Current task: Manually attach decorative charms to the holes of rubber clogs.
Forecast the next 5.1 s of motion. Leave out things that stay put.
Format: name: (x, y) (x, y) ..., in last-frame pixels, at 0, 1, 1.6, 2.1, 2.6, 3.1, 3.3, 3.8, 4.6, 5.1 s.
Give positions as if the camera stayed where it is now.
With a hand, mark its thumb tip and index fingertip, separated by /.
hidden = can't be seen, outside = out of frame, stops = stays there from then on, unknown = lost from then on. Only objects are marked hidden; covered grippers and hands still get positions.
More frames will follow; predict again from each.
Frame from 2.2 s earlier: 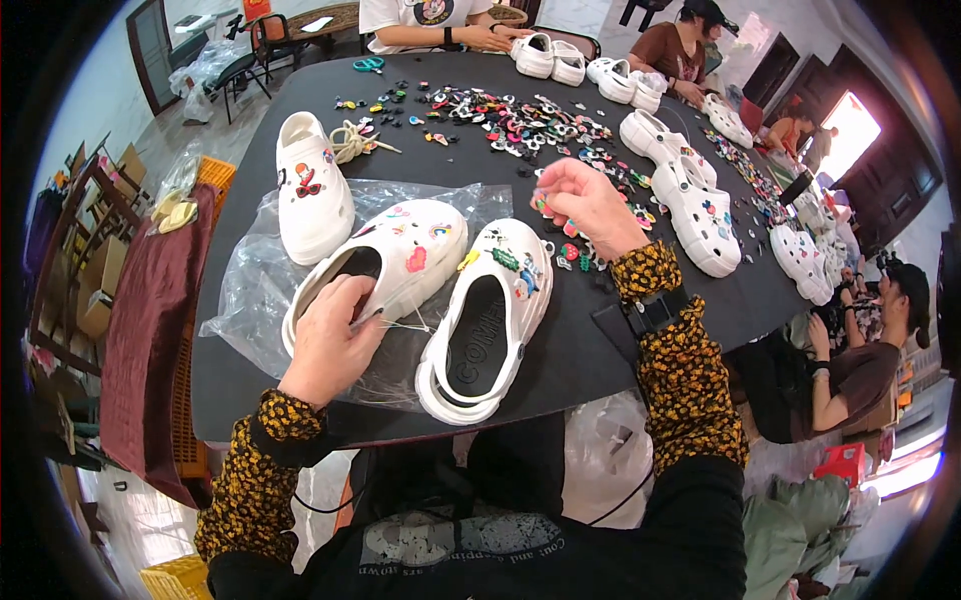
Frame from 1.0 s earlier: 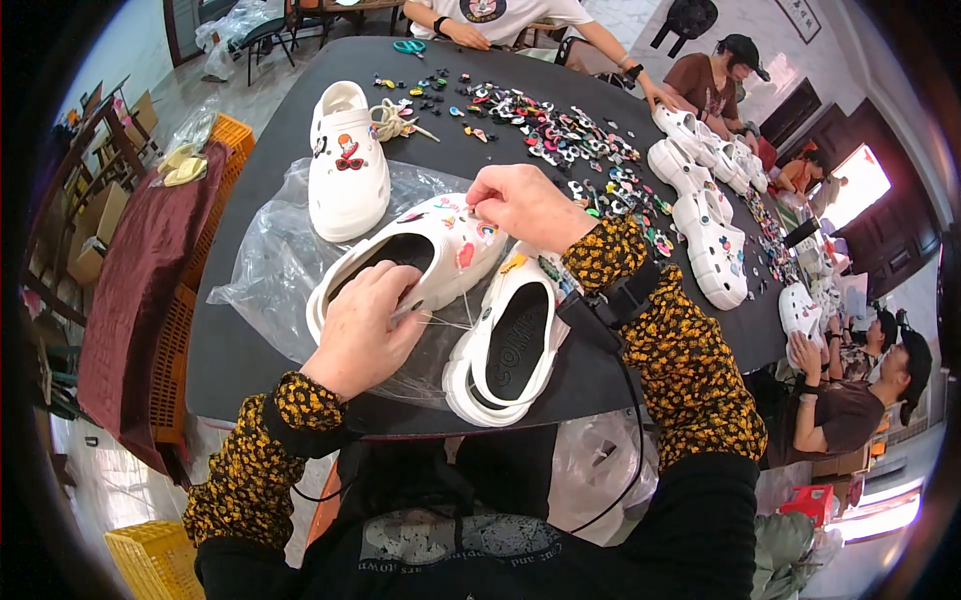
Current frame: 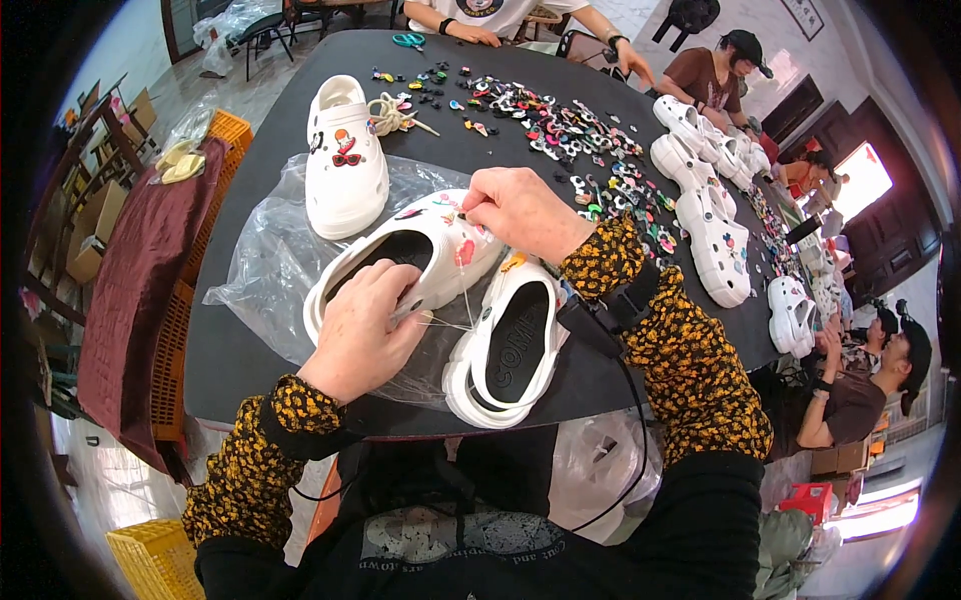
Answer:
small colorful shoe charm: (461, 214) (451, 227) (448, 231) (457, 219) hidden hidden hidden hidden hidden hidden
white clog with pink heart charm: (408, 261) (403, 265) (398, 268) (410, 263) (413, 243) (360, 277) (366, 263) (515, 176) (718, 177) (718, 177)
white clog with green and blue charms: (509, 333) (509, 333) (509, 333) (509, 333) (509, 333) (455, 348) (448, 335) (578, 264) (714, 223) (714, 223)
left hand: (418, 319)/(414, 285) (412, 315)/(414, 287) (408, 315)/(416, 286) (409, 312)/(414, 283) (389, 307)/(405, 267) (313, 326)/(314, 282) (309, 330)/(313, 294) (348, 349)/(351, 314) (438, 380)/(449, 359) (462, 396)/(469, 380)
right hand: (475, 209)/(472, 206) (487, 247)/(475, 243) (486, 251)/(466, 245) (533, 243)/(512, 226) (509, 269)/(508, 258) (428, 268)/(424, 256) (428, 261)/(430, 252) (636, 200)/(639, 195) (669, 288)/(669, 282) (646, 314)/(652, 309)

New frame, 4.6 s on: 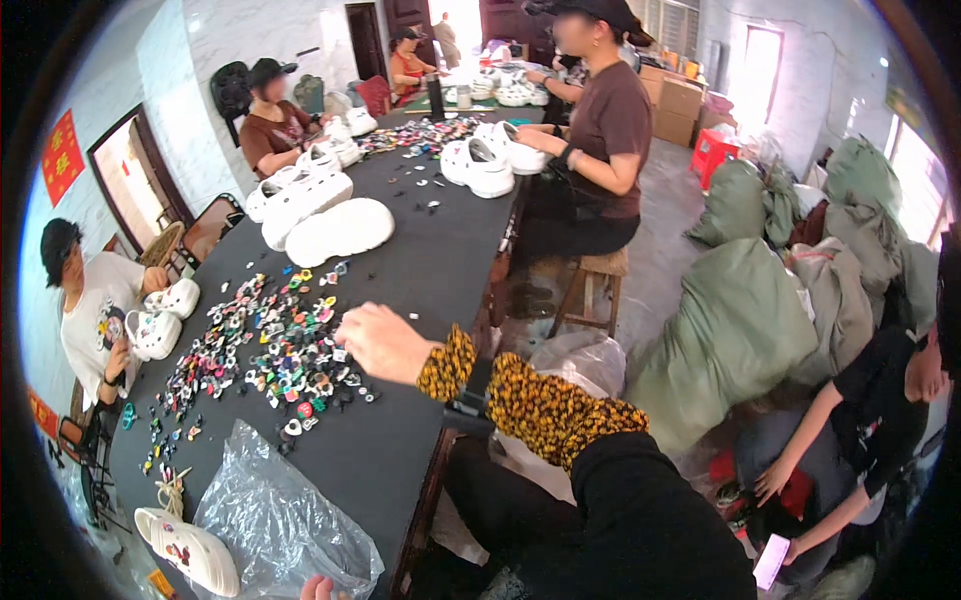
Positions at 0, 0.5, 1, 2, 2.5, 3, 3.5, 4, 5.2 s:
large translucent plastic sack: (571, 375) (571, 375) (571, 375) (571, 375) (557, 430) (552, 436) (545, 446) (541, 449) (553, 452)
left hand: (339, 593)/(325, 579) (363, 580)/(353, 568) (367, 581)/(359, 570) (357, 576)/(351, 563) (341, 595)/(331, 573) (349, 581)/(338, 571) (344, 584)/(329, 581) (340, 552)/(324, 548) (337, 538)/(326, 531)
right hand: (348, 348)/(344, 345) (375, 371)/(371, 363) (382, 361)/(379, 359) (476, 365)/(467, 360) (567, 431)/(563, 424) (549, 471)/(565, 455) (523, 494)/(531, 487) (550, 440)/(556, 438) (559, 452)/(568, 452)

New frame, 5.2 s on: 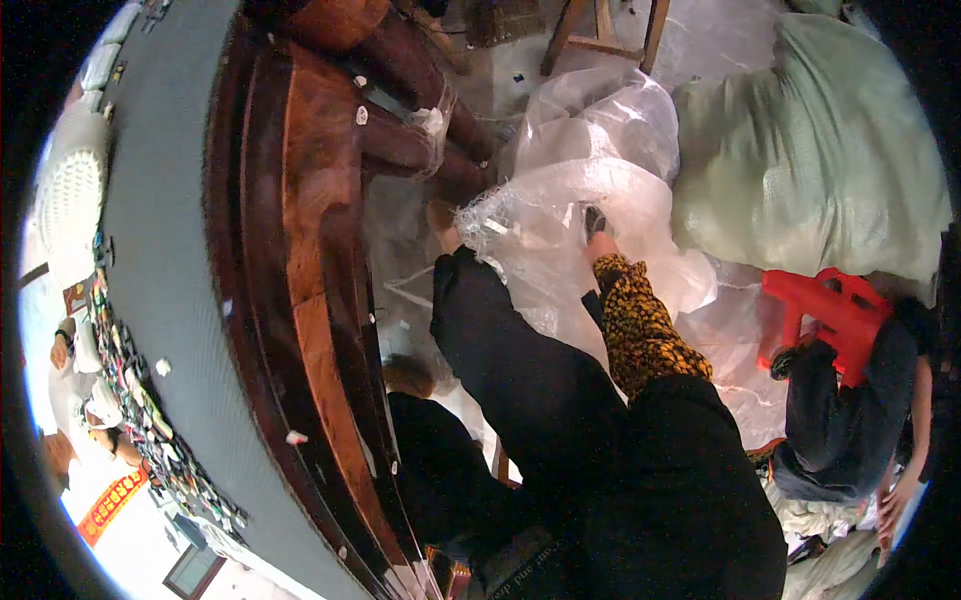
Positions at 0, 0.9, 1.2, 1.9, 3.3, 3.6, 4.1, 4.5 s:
large translucent plastic sack: (571, 243) (629, 250) (643, 290) (608, 325) stops
frosted plastic slipper bag: hidden hidden (735, 138) (794, 132) (278, 555) stops
white clog with pale pink charms: hidden hidden hidden (791, 301) (251, 584) stops
left hand: (340, 591)/(328, 584) outside outside outside/(373, 599) outside outside outside outside
right hand: (580, 247)/(591, 244) (695, 244)/(700, 233) (766, 238)/(767, 226) unknown

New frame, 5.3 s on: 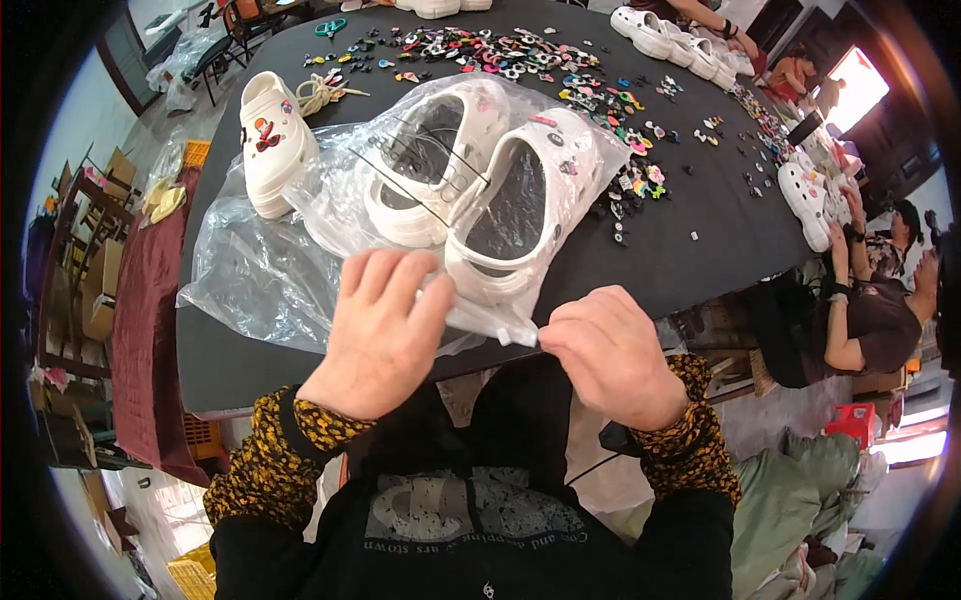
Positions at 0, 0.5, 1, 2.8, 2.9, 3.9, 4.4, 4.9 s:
frosted plastic slipper bag: (458, 210) (466, 198) (471, 197) (480, 175) (480, 176) (530, 177) (466, 209) (492, 205)
white clog with pale pink charms: (435, 162) (437, 156) (434, 156) (428, 164) (427, 166) (467, 254) (478, 343) (504, 321)
white clog with pink and black charms: (522, 202) (531, 192) (527, 196) (522, 142) (521, 143) (511, 128) (508, 184) (567, 170)
left hand: (430, 313)/(445, 285) (473, 314)/(494, 297) (324, 221)/(321, 210) (456, 301)/(459, 248) (457, 307)/(461, 251) (282, 194)/(281, 148) (278, 213)/(295, 200) (252, 162)/(280, 146)
right hand: (557, 348)/(549, 335) (548, 284)/(540, 240) (535, 267)/(543, 241) (486, 176)/(526, 157) (483, 180)/(526, 158) (586, 229)/(577, 194) (572, 285)/(552, 254) (585, 272)/(592, 255)

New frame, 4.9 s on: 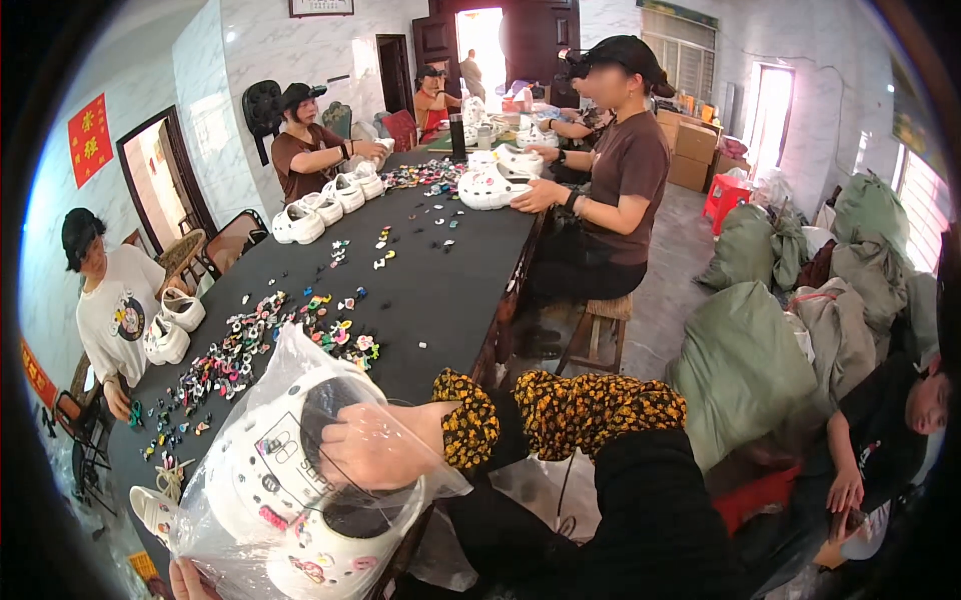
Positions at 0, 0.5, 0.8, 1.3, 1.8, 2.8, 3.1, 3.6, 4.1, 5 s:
frosted plastic slipper bag: (308, 472) (266, 540) (260, 546) (278, 546) (292, 540) (296, 576) (301, 575) (302, 583) (261, 553) (270, 539)
white clog with pale pink charms: (345, 540) (365, 486) (367, 417) (362, 342) (343, 344) stops
white clog with pink and black charms: (285, 442) (327, 402) (346, 332) (373, 285) (393, 281) stops
white clog with red cartoon charms: (155, 514) (155, 514) (155, 514) (155, 514) (155, 514) (155, 514) (155, 514) (161, 510) (120, 423) (187, 536)
left hand: (182, 559)/(185, 539) (154, 587)/(154, 576) (153, 594)/(156, 585) outside/(177, 590) (238, 598)/(195, 567) outside/(177, 597) outside outside outside/(158, 565) outside
right hand: (351, 477)/(343, 466) (374, 429)/(365, 420) (388, 355)/(374, 350) (390, 308)/(378, 293) (347, 470)/(277, 448) (187, 486)/(172, 471) (170, 510)/(153, 497) (158, 507)/(155, 480) (102, 399)/(114, 372) (194, 526)/(188, 513)

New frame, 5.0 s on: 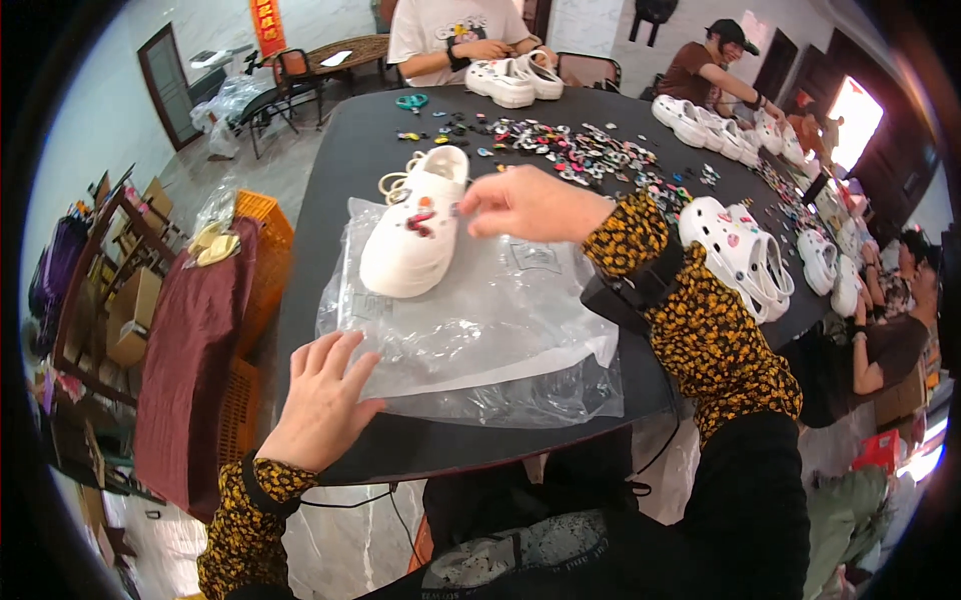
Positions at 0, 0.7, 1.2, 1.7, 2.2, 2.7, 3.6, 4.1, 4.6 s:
white clog with pale pink charms: (728, 258) (728, 258) (728, 258) (713, 262) (728, 242) (648, 190) (516, 304) (531, 298) (521, 286)
white clog with pink and black charms: (761, 252) (761, 252) (761, 252) (755, 253) (766, 281) (713, 253) (621, 334) (602, 343) (602, 343)
left hand: (376, 403)/(376, 363) (349, 400)/(351, 387) (385, 361)/(388, 342) (591, 386)/(609, 366) (528, 391)/(535, 368) (544, 361)/(558, 311) (477, 325)/(451, 284) (562, 344)/(543, 317) (571, 326)/(545, 316)
right hand: (475, 230)/(472, 214) (558, 393)/(540, 356) (756, 278)/(753, 265) (753, 319)/(755, 292) (773, 238)/(772, 241) (729, 193)/(730, 189) (589, 427)/(583, 384) (658, 365)/(657, 342) (629, 398)/(627, 382)

